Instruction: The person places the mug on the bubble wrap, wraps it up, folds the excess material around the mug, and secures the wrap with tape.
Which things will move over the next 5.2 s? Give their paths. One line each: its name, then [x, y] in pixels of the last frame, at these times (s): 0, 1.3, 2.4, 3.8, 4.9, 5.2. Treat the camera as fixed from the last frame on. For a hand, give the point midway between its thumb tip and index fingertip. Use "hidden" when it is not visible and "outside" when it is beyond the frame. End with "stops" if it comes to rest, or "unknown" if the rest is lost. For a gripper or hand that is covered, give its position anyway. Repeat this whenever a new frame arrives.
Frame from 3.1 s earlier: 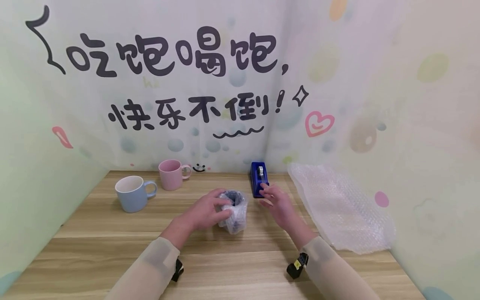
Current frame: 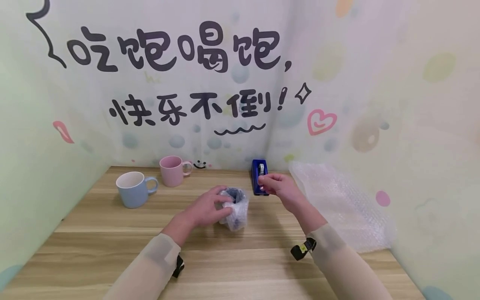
strip of clear tape: [261, 187] [233, 191] [233, 189] hidden hidden hidden
right hand: [258, 181] [229, 175] [230, 176] [229, 189] stops

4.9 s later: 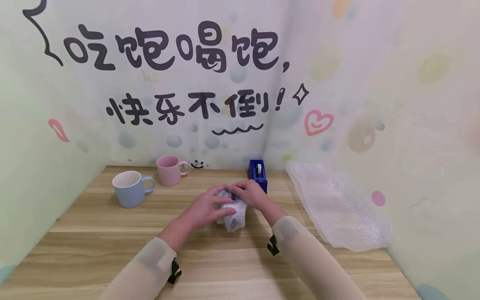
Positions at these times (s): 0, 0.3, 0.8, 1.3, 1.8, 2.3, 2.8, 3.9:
dark mug covered in bubble wrap: [233, 209] [232, 210] [233, 210] [232, 209] [232, 209] [228, 207] [227, 206] [232, 177]
left hand: [233, 207] [232, 208] [232, 209] [232, 209] [232, 209] [223, 186] [217, 198] [220, 179]
right hand: [228, 189] [228, 188] [228, 189] [228, 189] [228, 188] [230, 207] [241, 210] [239, 181]

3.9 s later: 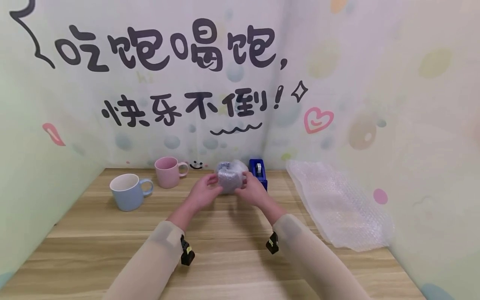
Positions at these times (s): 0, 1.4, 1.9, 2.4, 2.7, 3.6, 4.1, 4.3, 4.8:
bubble wrap sheet: [341, 205] [341, 205] [342, 206] [340, 205] [334, 200] [230, 222] [226, 232] stops
left hand: [219, 180] [201, 201] [188, 210] [188, 213] [187, 212] [178, 195] [190, 229] stops
right hand: [238, 181] [294, 194] [321, 219] [325, 206] [319, 193] [260, 245] [259, 233] stops

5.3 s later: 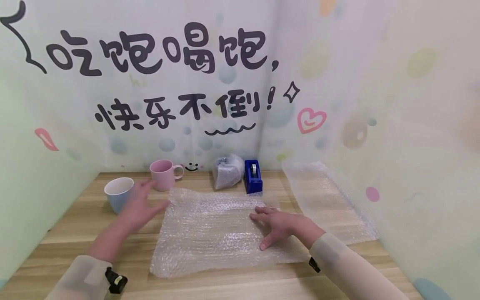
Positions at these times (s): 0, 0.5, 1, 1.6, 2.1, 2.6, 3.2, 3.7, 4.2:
light blue mug: [119, 194] [121, 194] [122, 194] [184, 166] [232, 201] [233, 207] stops
left hand: [162, 192] [119, 188] [120, 191] [185, 164] [232, 195] [234, 202] [238, 203] stops

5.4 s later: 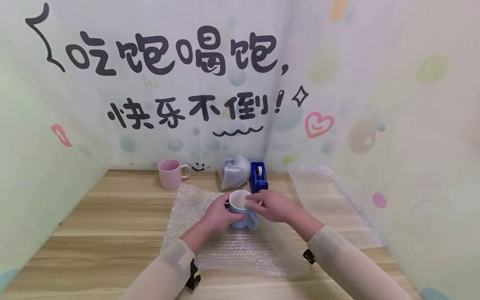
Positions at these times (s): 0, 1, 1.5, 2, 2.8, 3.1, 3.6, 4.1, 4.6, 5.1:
bubble wrap sheet: [233, 237] [230, 235] [231, 234] [241, 238] [245, 238] stops
left hand: [243, 207] [183, 186] [199, 188] [231, 192] [237, 207] [238, 208] [248, 211] [244, 213] [237, 211] [235, 210]

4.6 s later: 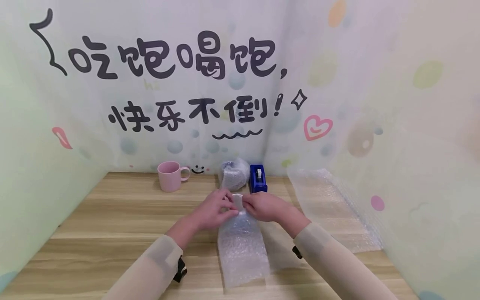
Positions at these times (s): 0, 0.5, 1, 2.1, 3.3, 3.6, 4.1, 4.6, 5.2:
bubble wrap sheet: [245, 239] [246, 240] [246, 240] [243, 232] [237, 219] [238, 219] [239, 217] [239, 218] [234, 218]
left hand: [236, 213] [235, 212] [235, 209] [233, 211] [230, 201] [232, 207] [232, 203] [229, 199] [231, 203]
right hand: [245, 206] [243, 206] [243, 205] [237, 277] [228, 201] [229, 197] [236, 200] [236, 200] [236, 215]

